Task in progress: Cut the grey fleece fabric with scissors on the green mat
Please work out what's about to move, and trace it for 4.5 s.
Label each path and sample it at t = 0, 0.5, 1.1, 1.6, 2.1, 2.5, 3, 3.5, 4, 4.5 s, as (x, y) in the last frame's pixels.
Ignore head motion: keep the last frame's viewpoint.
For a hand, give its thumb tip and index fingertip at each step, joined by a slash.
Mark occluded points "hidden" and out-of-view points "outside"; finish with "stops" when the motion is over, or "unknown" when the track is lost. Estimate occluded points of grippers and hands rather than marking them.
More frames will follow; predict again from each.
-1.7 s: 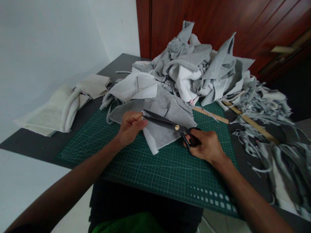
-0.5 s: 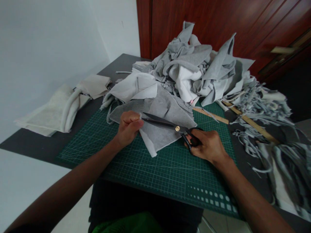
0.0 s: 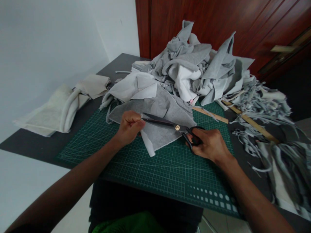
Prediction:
right hand: (192, 139)/(193, 142) (188, 140)/(190, 143) (188, 141)/(190, 143) (190, 139)/(192, 142) (190, 140)/(191, 142) (186, 141)/(189, 144) (191, 141)/(191, 142) (189, 139)/(192, 141) stops

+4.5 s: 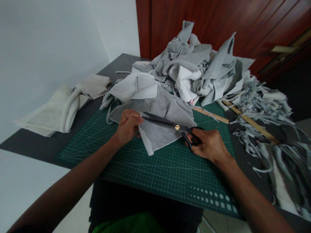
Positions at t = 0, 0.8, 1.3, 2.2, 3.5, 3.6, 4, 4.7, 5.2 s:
left hand: (144, 116)/(134, 130) (149, 120)/(132, 130) (144, 117)/(134, 131) (144, 117)/(130, 130) (146, 118)/(135, 129) (146, 117)/(135, 128) (150, 121)/(134, 130) (147, 117)/(131, 128) (148, 120)/(134, 131)

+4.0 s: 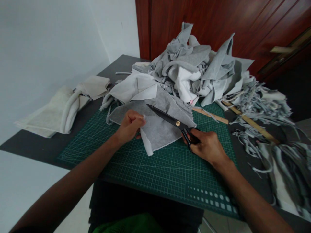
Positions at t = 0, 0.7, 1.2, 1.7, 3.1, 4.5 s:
left hand: (150, 121)/(134, 131) (146, 118)/(131, 129) (148, 121)/(134, 131) (150, 122)/(135, 132) (146, 120)/(132, 132) (152, 126)/(138, 136)

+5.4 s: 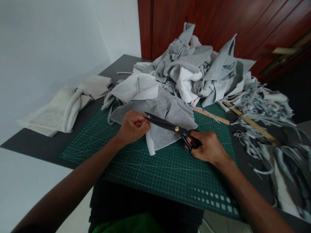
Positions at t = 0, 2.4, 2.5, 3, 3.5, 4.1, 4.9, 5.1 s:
left hand: (148, 121)/(138, 130) (151, 124)/(139, 130) (151, 123)/(139, 131) (150, 123)/(137, 131) (153, 118)/(144, 131) (152, 121)/(141, 131) (155, 123)/(144, 133) (157, 125)/(145, 133)

